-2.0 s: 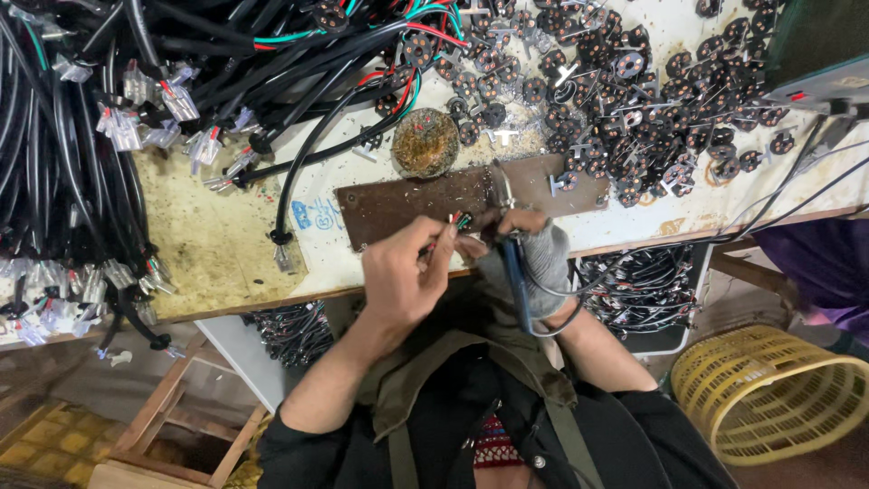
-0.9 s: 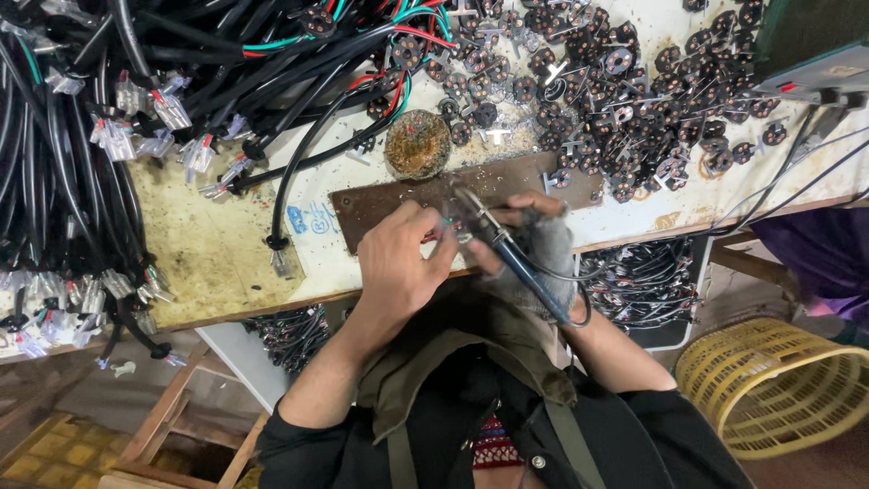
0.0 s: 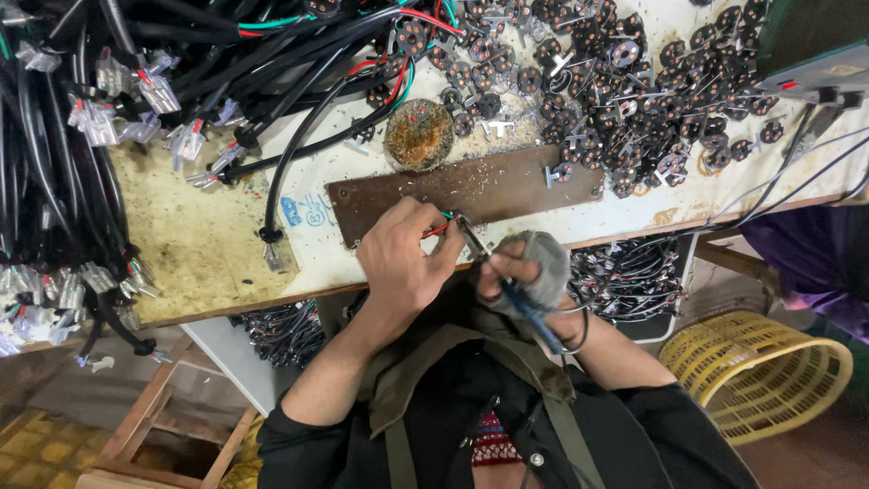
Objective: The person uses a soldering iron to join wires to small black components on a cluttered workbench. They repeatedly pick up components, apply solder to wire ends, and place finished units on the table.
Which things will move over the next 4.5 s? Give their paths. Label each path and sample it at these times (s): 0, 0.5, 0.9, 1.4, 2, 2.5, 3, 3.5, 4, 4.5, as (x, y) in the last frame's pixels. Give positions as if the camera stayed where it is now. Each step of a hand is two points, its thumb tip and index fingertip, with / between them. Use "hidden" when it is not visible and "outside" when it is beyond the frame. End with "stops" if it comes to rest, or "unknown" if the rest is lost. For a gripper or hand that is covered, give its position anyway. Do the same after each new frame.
blue-handled soldering iron: (511, 289) (516, 290) (531, 284) (523, 288) (535, 282) (531, 284) (530, 281) (510, 281) (586, 84) (538, 233)
small round black component with metal tab: (558, 173) (558, 173) (558, 173) (558, 173) (558, 173) (558, 173) (558, 173) (558, 173) (558, 173) (497, 197)
right hand: (494, 257)/(500, 258) (499, 261)/(506, 255) (500, 259)/(508, 255) (500, 262)/(509, 254) (508, 265)/(517, 257) (501, 264)/(511, 258) (508, 259)/(520, 248) (494, 260)/(488, 248) (578, 39)/(590, 10) (544, 200)/(539, 208)

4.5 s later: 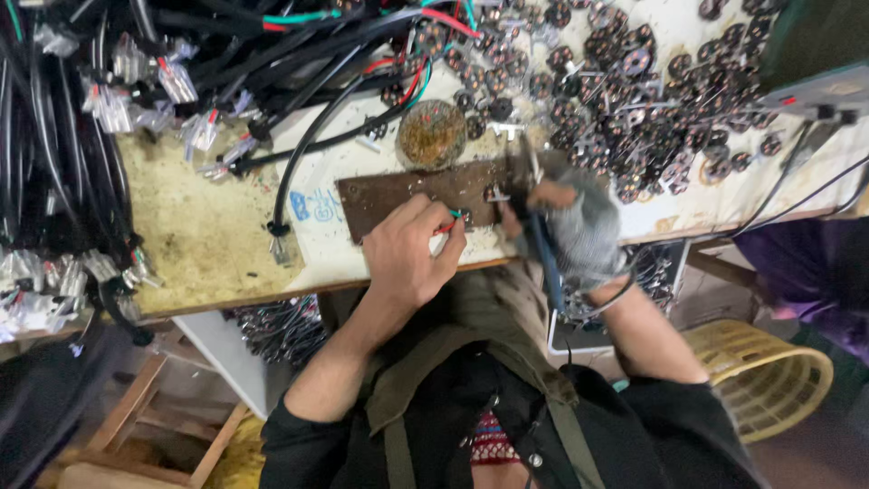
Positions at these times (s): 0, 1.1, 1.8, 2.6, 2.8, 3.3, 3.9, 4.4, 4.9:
blue-handled soldering iron: (542, 231) (572, 180) (527, 239) (532, 233) (542, 223) (510, 240) (514, 237) (542, 238) (555, 239)
black cable with red and green wires: (444, 227) (437, 228) (419, 237) (424, 238) (436, 232) (422, 240) hidden hidden hidden
black cable with red and green wires: hidden hidden hidden hidden hidden hidden hidden outside (466, 264)
small round black component: (464, 216) (455, 217) (440, 226) (442, 227) (452, 222) (458, 221) hidden hidden hidden
small round black component with metal tab: (498, 196) hidden hidden hidden hidden (484, 216) (457, 212) stops
left hand: (456, 223)/(440, 233) (452, 221)/(437, 233) (439, 232)/(423, 243) (439, 231)/(426, 244) (445, 230)/(431, 239) (447, 229)/(417, 219) (104, 151)/outside outside (446, 322)/(437, 309)
right hand: (549, 198)/(542, 206) (523, 174)/(558, 140) (479, 222)/(525, 186) (480, 186)/(510, 172) (482, 196)/(528, 174) (466, 218)/(508, 200) (464, 222)/(515, 197) (513, 235)/(538, 192) (496, 223)/(543, 200)

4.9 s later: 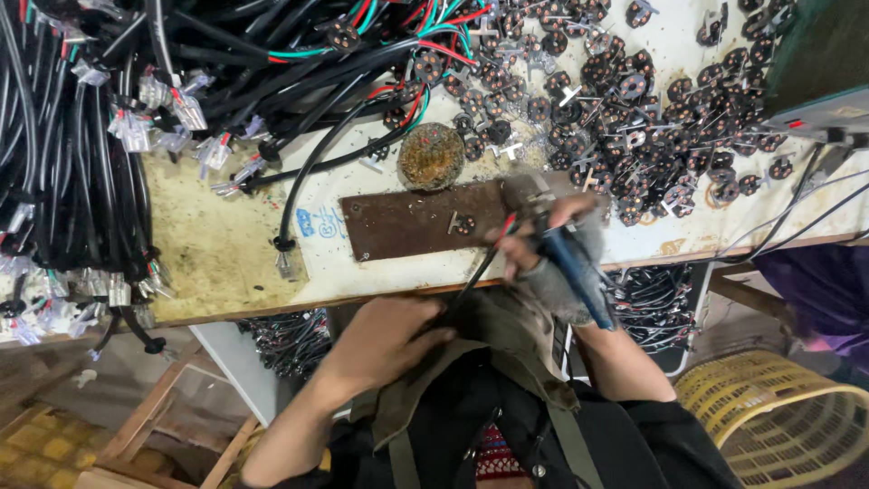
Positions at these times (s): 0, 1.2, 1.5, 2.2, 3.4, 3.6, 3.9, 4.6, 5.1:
blue-handled soldering iron: (561, 254) (537, 271) (544, 255) (542, 257) (538, 277) (550, 289) (527, 311) (542, 300) (542, 298)
black cable with red and green wires: (475, 277) (447, 256) (459, 253) (451, 270) (439, 249) (448, 252) stops
small round black component with metal tab: (463, 224) (463, 224) (463, 224) (463, 224) (472, 235) (477, 233) stops
left hand: (454, 333)/(446, 319) (463, 247)/(458, 259) (469, 254)/(458, 263) (470, 259)/(465, 252) (465, 244)/(453, 241) (472, 245)/(463, 242) stops
right hand: (504, 238)/(550, 217) (483, 264)/(525, 244) (485, 250)/(532, 223) (491, 246)/(536, 225) (508, 263)/(534, 239) (530, 274)/(548, 263) (511, 279)/(522, 279) (513, 268)/(526, 267) (519, 270)/(532, 265)

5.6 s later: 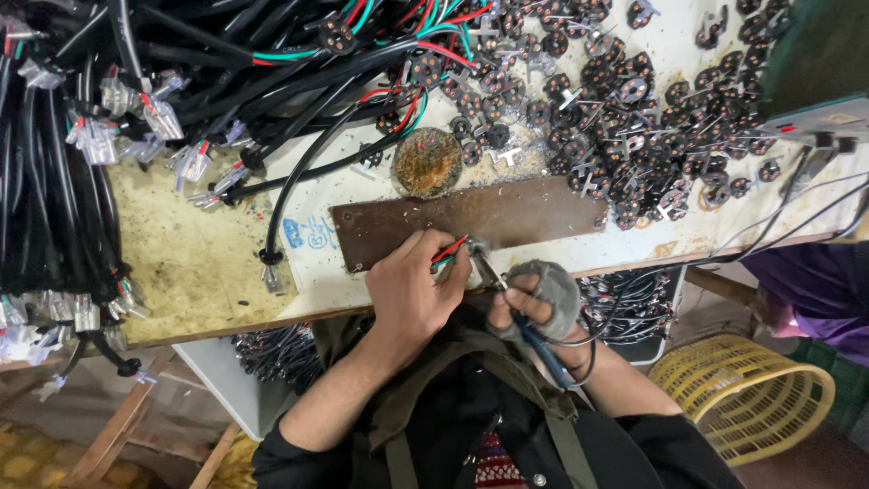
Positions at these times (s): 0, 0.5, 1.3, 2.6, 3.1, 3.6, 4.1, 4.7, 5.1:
blue-handled soldering iron: (524, 323) (522, 322) (508, 294) (537, 266) (546, 261) (537, 267) (510, 268) (512, 268) (503, 273)
black cable with red and green wires: (443, 257) (441, 256) (444, 255) (456, 265) (457, 262) (405, 252) (437, 278) (433, 271) (436, 264)
small round black component with metal tab: (475, 246) (470, 246) (470, 245) hidden hidden (443, 257) (471, 244) (467, 242) (463, 241)
left hand: (466, 251)/(453, 249) (466, 250)/(452, 248) (465, 250)/(450, 255) (461, 263)/(458, 255) (450, 254)/(453, 249) (427, 229)/(420, 242) (468, 261)/(475, 264) (455, 255)/(449, 244) (457, 255)/(448, 249)
right hand: (510, 292)/(521, 293) (505, 296)/(519, 295) (498, 292)/(484, 284) (482, 248)/(529, 232) (481, 250)/(535, 226) (497, 272)/(525, 236) (468, 264)/(503, 242) (462, 260)/(508, 239) (463, 257)/(504, 238)

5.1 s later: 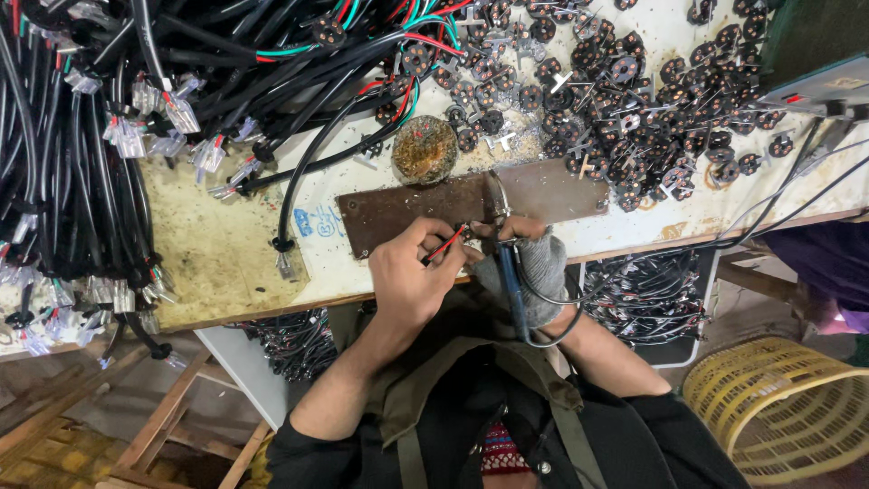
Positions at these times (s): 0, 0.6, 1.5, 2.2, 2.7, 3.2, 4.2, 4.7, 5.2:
blue-handled soldering iron: (506, 261) (544, 287) (536, 285) (532, 281) (608, 123) (588, 85) (515, 248) (551, 236) (524, 241)
black cable with red and green wires: (439, 251) (436, 249) (446, 240) (463, 246) stops
right hand: (467, 246)/(506, 226) (521, 263)/(534, 257) (506, 264)/(517, 258) (515, 257)/(540, 248) (586, 93)/(605, 80) (569, 54)/(580, 31) (521, 218)/(512, 204) (492, 218)/(535, 181) (476, 234)/(513, 208)

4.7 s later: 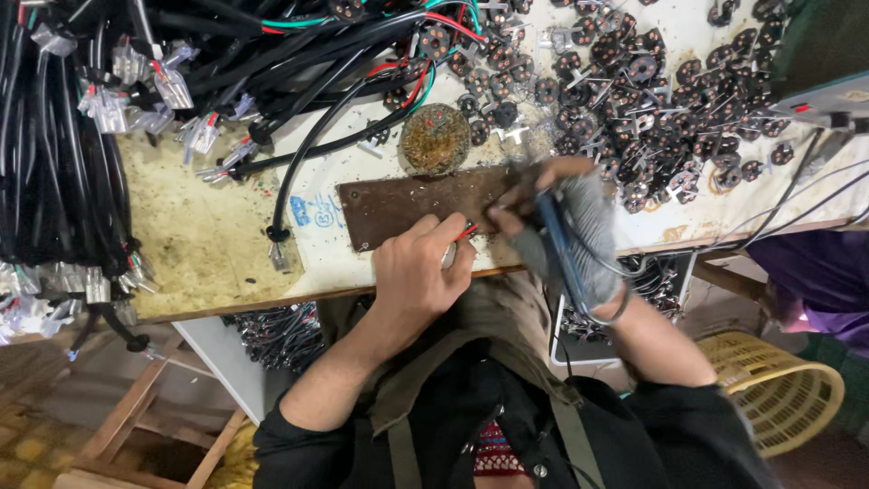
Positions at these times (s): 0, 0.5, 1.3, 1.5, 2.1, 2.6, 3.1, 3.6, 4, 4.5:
blue-handled soldering iron: (554, 231) (524, 235) (521, 240) (540, 237) (527, 258) (523, 257) (519, 252) (533, 268) (510, 292) (532, 289)
black cable with red and green wires: (464, 235) (461, 238) (445, 253) (446, 245) (411, 211) (432, 236) (447, 242) (437, 237) (445, 233) (448, 236)
small round black component with metal tab: (472, 227) (467, 228) (459, 230) (460, 225) (436, 196) (460, 221) stops
small round black component with metal tab: (482, 219) (478, 221) (477, 219) (491, 205) hidden hidden (503, 197) stops
left hand: (465, 242)/(459, 237) (463, 246)/(458, 236) (457, 254)/(449, 248) (456, 245)/(451, 242) (421, 189)/(415, 203) (450, 218)/(443, 232) (459, 245)/(450, 243) (463, 232)/(446, 238) stops
right hand: (494, 211)/(540, 175) (475, 227)/(514, 201) (472, 224)/(512, 204) (489, 208)/(535, 198) (477, 241)/(517, 224) (471, 255)/(516, 230) (473, 248)/(509, 224) (503, 248)/(524, 238) (497, 275)/(501, 288) (504, 276)/(509, 265)

